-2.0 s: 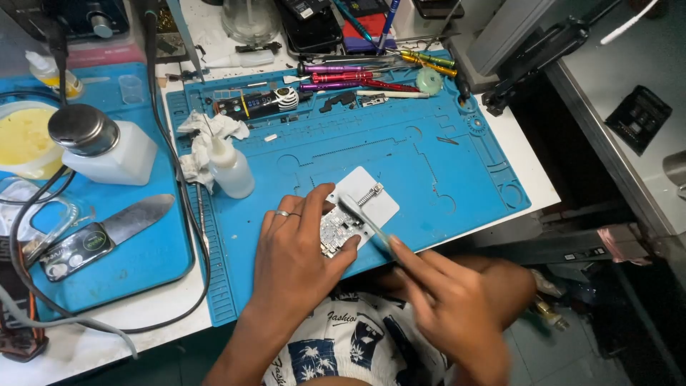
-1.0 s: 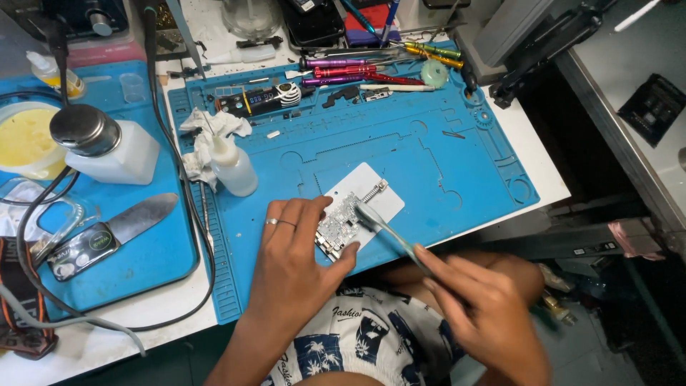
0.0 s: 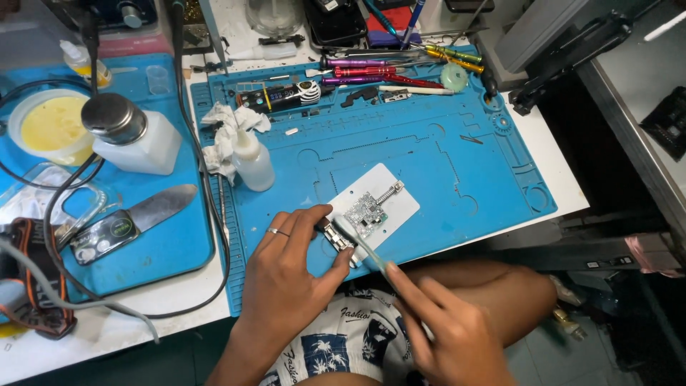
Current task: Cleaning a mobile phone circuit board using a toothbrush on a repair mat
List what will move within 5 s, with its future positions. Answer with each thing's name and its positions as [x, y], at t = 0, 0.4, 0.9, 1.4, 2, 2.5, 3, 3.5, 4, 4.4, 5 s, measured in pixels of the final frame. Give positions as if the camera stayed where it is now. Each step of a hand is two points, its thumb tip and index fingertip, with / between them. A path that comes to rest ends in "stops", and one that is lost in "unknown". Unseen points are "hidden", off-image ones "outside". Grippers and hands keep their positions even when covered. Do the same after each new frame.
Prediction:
green and white toothbrush: [377, 261] [378, 258] [360, 242] [365, 252] [404, 276] [394, 261] [383, 239] [391, 235] [419, 256] [421, 248] [394, 234]
left hand: [351, 250]/[331, 211] [349, 250]/[328, 210] [346, 250]/[325, 208] [347, 249]/[326, 213] [345, 250]/[327, 214] [359, 245]/[335, 204] [366, 241]/[344, 192] [373, 234]/[349, 183] [374, 231]/[354, 184] [371, 236]/[348, 189] [357, 245]/[335, 203]
right hand: [403, 306]/[389, 261] [406, 302]/[389, 257] [386, 280]/[369, 241] [393, 292]/[377, 249] [432, 320]/[419, 279] [424, 304]/[405, 261] [407, 274]/[392, 237] [418, 274]/[403, 235] [449, 297]/[433, 256] [450, 289]/[433, 245] [415, 272]/[403, 233]

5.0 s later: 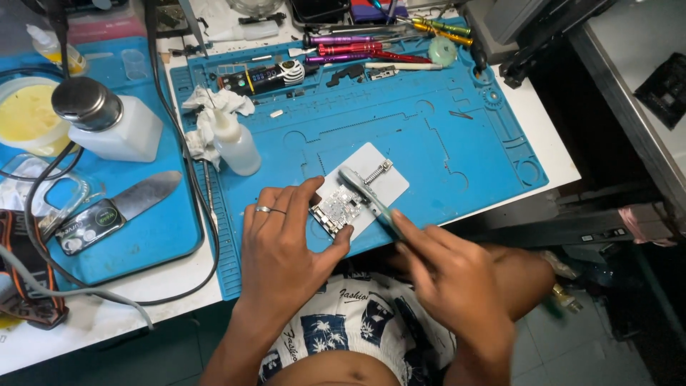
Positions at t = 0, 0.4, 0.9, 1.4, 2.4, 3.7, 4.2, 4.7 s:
green and white toothbrush: [384, 214] [365, 210] [376, 204] [388, 236] [402, 220] [367, 240] [387, 236] [413, 227]
white holder with circuit board: [359, 191] [359, 190] [374, 207] [373, 200] [370, 193] [360, 190] stops
left hand: [346, 227]/[322, 186] [344, 230]/[324, 187] [355, 242]/[333, 192] [354, 232]/[332, 197] [354, 232]/[333, 181] [349, 234]/[327, 183] [346, 234]/[330, 184] [341, 236]/[333, 186]
right hand: [406, 252]/[392, 213] [386, 248]/[373, 208] [393, 245]/[387, 207] [408, 273]/[398, 236] [423, 253]/[415, 220] [393, 281]/[383, 241] [424, 271]/[404, 238] [430, 257]/[423, 227]

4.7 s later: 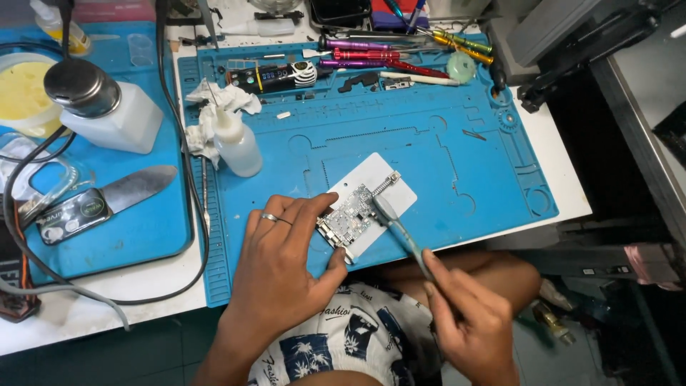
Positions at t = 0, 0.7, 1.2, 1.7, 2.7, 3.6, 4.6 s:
green and white toothbrush: [414, 249] [395, 260] [371, 274] [390, 262] [400, 246] [410, 179] [440, 171]
white holder with circuit board: [366, 206] [364, 205] [364, 204] [366, 201] [363, 202] [357, 195] [381, 189]
left hand: [338, 252]/[334, 198] [336, 252]/[335, 204] [333, 252]/[335, 201] [346, 254]/[322, 186] [342, 253]/[323, 187] [338, 240]/[317, 182] [383, 254]/[366, 139]
right hand: [429, 282]/[425, 250] [424, 297]/[414, 271] [389, 310]/[384, 278] [412, 296]/[404, 262] [419, 278]/[416, 247] [440, 188]/[422, 171] [458, 158]/[452, 171]

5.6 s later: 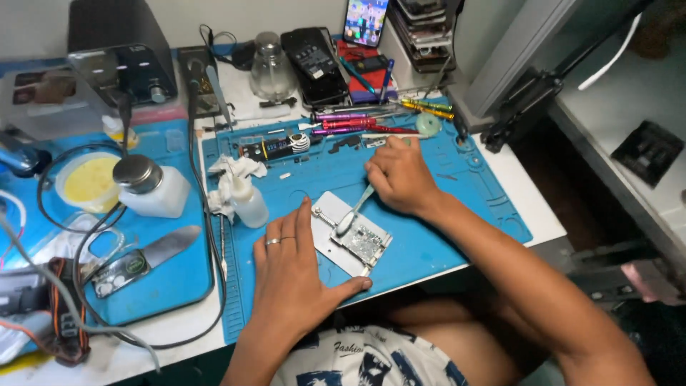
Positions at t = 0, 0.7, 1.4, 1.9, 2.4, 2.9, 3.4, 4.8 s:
green and white toothbrush: [369, 191] [355, 201] [370, 187] [367, 185] [359, 200] [367, 194] [378, 187] [391, 193]
white holder with circuit board: [347, 235] [333, 234] stops
left hand: [371, 281]/[308, 200] [358, 281]/[326, 213] [360, 277]/[326, 217] [358, 276]/[325, 217] stops
right hand: [369, 165]/[384, 182] [354, 173]/[367, 183] [374, 161]/[380, 177] [373, 159]/[379, 176] [362, 172]/[370, 182] [371, 169]/[377, 184] [377, 163]/[388, 175] [387, 168]/[397, 181]

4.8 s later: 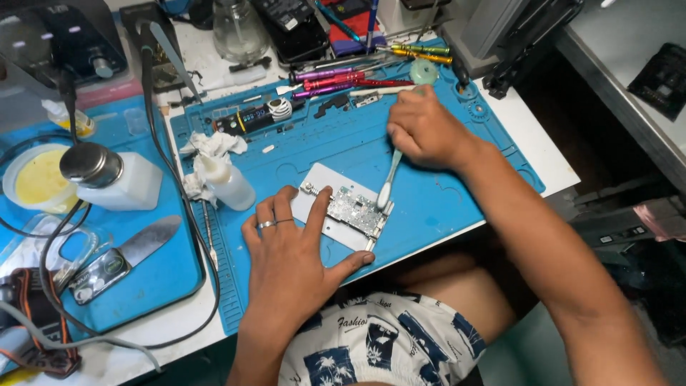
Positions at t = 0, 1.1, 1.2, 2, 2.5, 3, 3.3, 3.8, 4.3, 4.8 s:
green and white toothbrush: [398, 154] [390, 160] [380, 177] [371, 176] [364, 161] [360, 153] [358, 164] [369, 146] [364, 153] [355, 173]
right hand: [391, 127]/[403, 140] [387, 129]/[397, 146] [369, 151]/[384, 159] [365, 146]/[377, 161] [355, 135]/[372, 145] [358, 121]/[370, 139] [354, 138]/[371, 149] [364, 118]/[381, 132] [363, 120]/[372, 144] [348, 141]/[364, 154]

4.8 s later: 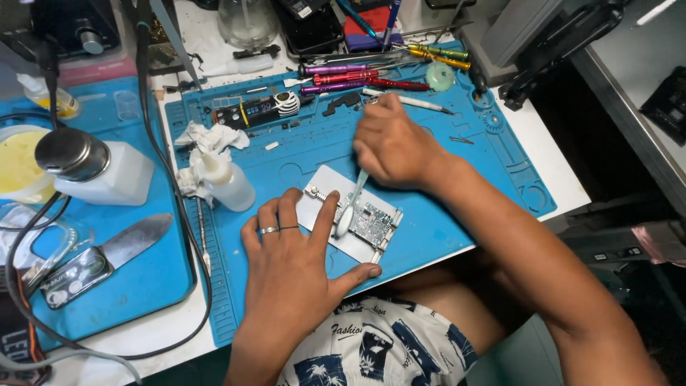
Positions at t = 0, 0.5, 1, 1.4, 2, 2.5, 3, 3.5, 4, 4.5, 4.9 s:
green and white toothbrush: [363, 177] [380, 149] [362, 175] [359, 179] [369, 169] [377, 154] [366, 168] [369, 161] [377, 169] [385, 165] [395, 160]
right hand: [358, 143]/[374, 158] [379, 118]/[391, 139] [359, 144]/[373, 156] [351, 148]/[366, 158] [370, 135]/[379, 153] [378, 121]/[389, 144] [369, 136]/[380, 155] [371, 127]/[379, 148] [378, 137]/[388, 155] [384, 131]/[393, 152] [387, 128]/[403, 141]

